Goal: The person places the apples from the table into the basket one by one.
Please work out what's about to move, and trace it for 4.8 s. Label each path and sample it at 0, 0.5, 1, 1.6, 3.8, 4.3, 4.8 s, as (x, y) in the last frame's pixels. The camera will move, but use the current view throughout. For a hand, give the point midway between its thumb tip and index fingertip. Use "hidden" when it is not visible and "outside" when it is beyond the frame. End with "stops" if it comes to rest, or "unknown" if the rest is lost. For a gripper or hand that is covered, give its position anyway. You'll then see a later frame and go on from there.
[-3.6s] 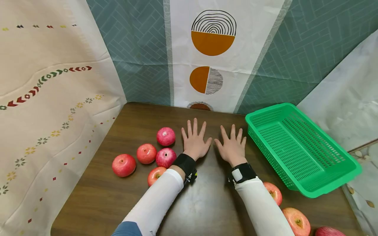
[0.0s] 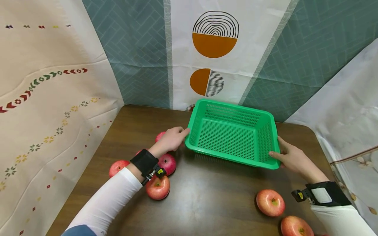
left hand: (186, 135) (183, 145) (184, 142) stops

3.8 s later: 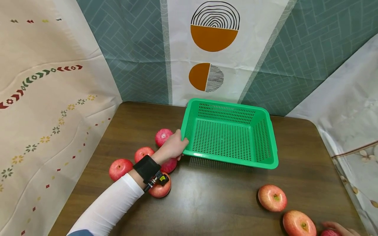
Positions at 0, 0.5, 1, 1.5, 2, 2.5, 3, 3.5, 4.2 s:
mottled dark pink-red apple: hidden hidden hidden (299, 148) (263, 132) (249, 130) (249, 127) (246, 127) (244, 130)

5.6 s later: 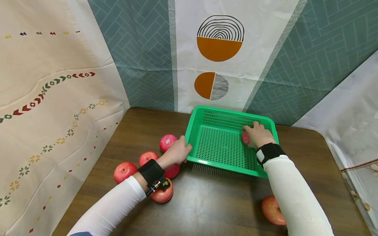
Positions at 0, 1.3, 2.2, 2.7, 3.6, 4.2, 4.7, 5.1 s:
right hand: (244, 137) (243, 135) (254, 134) (272, 152) (284, 174) (296, 190) (300, 216) (293, 231)

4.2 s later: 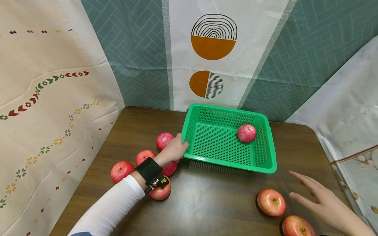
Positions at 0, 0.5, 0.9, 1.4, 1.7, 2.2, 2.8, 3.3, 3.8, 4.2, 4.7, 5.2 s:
red-yellow apple: (298, 227) (298, 227) (298, 227) (293, 227) (293, 225) (294, 222) (294, 221) (294, 220) (299, 215) (298, 198) (290, 174) (268, 156)
right hand: (289, 183) (293, 209) (287, 223) (283, 227) (283, 226) (284, 225) (286, 224) (286, 223) (292, 216) (292, 201) (280, 177) (260, 156)

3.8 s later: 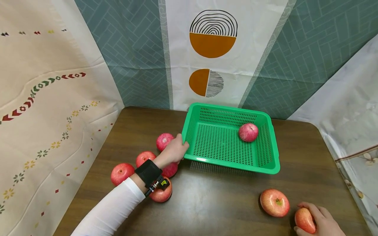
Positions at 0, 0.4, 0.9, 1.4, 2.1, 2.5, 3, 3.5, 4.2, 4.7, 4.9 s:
red-yellow apple: (306, 221) (306, 204) (297, 180) (274, 160) (262, 153) (261, 152) (259, 152) (253, 149) (248, 150) (247, 153) (247, 154)
right hand: (296, 217) (296, 202) (284, 178) (263, 157) (252, 150) (251, 150) (250, 150) (245, 149) (239, 151) (240, 154) (240, 155)

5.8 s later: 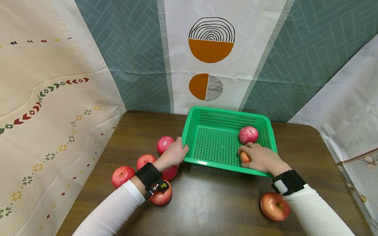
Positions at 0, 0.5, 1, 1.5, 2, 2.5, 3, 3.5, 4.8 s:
left hand: (184, 146) (184, 145) (184, 145) (184, 145) (184, 145) (184, 145) (184, 146) (173, 140) (166, 198)
right hand: (239, 159) (239, 159) (239, 160) (249, 146) (271, 153) (270, 154) (272, 154) stops

